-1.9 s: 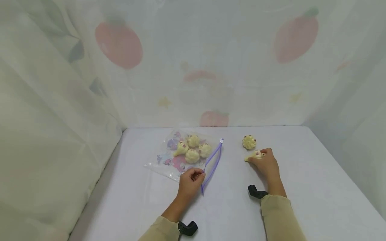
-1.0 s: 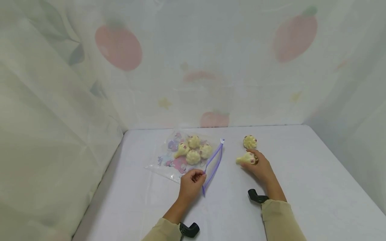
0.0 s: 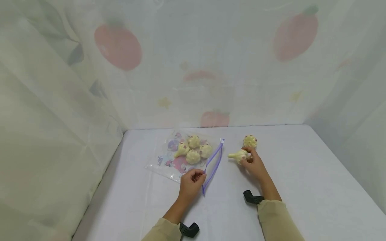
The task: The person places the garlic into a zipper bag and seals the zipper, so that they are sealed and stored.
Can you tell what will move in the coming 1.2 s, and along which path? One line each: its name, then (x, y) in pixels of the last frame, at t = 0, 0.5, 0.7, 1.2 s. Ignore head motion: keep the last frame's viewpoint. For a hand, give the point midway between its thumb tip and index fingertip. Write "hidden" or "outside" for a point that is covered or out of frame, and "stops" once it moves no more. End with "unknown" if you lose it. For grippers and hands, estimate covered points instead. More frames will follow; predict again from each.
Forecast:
garlic bulb: (241, 157) (226, 160) (220, 161) (214, 163)
right hand: (238, 155) (222, 159) (216, 161) (211, 163)

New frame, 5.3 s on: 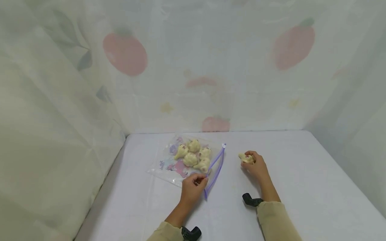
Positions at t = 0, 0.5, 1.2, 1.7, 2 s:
garlic bulb: (247, 159) (247, 161) (241, 162) (232, 163) (226, 162)
right hand: (241, 159) (240, 161) (235, 161) (228, 162) (220, 161)

